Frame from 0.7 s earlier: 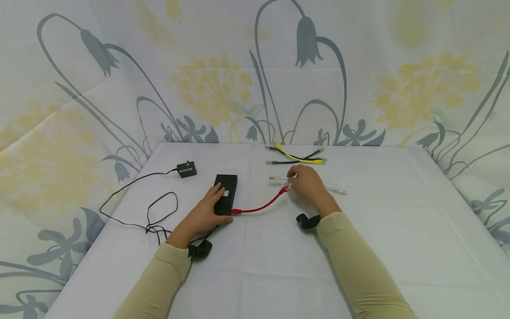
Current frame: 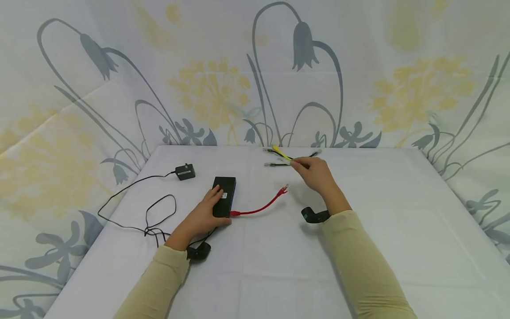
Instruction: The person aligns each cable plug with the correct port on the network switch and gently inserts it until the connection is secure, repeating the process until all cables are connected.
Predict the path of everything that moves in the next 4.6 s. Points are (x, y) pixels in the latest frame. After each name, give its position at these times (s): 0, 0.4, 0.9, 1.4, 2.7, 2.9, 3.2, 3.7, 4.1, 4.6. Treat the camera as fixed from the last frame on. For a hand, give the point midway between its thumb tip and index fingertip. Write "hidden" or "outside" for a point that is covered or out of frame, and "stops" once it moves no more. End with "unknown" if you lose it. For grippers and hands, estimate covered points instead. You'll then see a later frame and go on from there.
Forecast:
white ethernet cable: (307, 166) (307, 167) (294, 163) (274, 167) (269, 185) stops
right hand: (292, 163) (285, 164) (267, 164) (250, 169) (245, 183) stops

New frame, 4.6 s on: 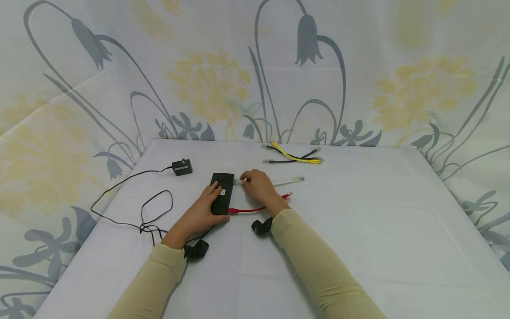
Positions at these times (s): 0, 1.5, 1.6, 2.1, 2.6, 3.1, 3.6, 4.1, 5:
right hand: (243, 181) (241, 180) (241, 180) (241, 181) (246, 179) (257, 172) (266, 163) (278, 158) (286, 161)

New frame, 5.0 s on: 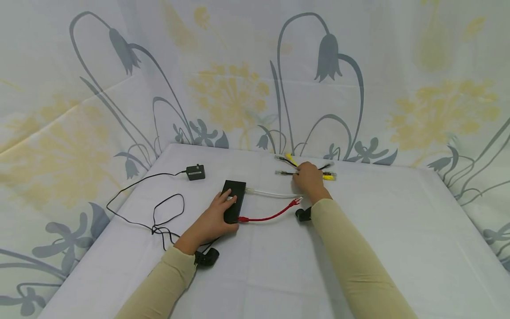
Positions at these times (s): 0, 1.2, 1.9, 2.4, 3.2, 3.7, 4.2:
yellow ethernet cable: (307, 172) (304, 175) (297, 173) (297, 173) (291, 180) (285, 185) (281, 196)
right hand: (299, 172) (296, 171) (290, 171) (291, 168) (275, 178) (269, 182) (263, 191)

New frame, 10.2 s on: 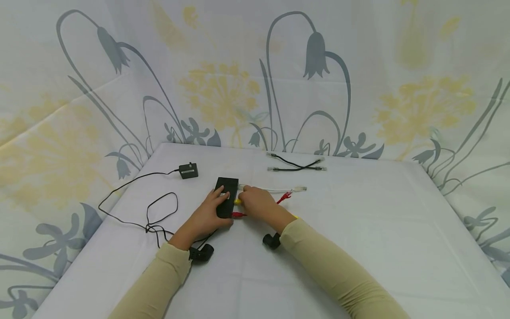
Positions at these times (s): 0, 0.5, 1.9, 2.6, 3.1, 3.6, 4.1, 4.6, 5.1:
black ethernet cable: (296, 169) (296, 169) (296, 169) (297, 168) (297, 168) (298, 170) (302, 160) (298, 157) (296, 152)
right hand: (244, 204) (246, 196) (274, 170) (277, 171) (278, 171) (279, 175) (279, 158) (283, 142) (290, 134)

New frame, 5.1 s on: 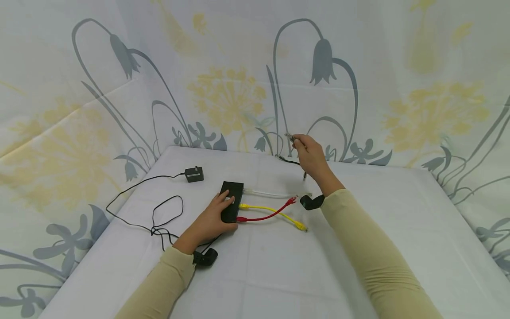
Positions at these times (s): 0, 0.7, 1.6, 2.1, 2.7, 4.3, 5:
black ethernet cable: (301, 157) (302, 158) (294, 168) (281, 181) (281, 192) (281, 203) (282, 205)
right hand: (296, 139) (286, 149) (267, 171) (255, 187) (253, 193) (254, 197) (253, 198)

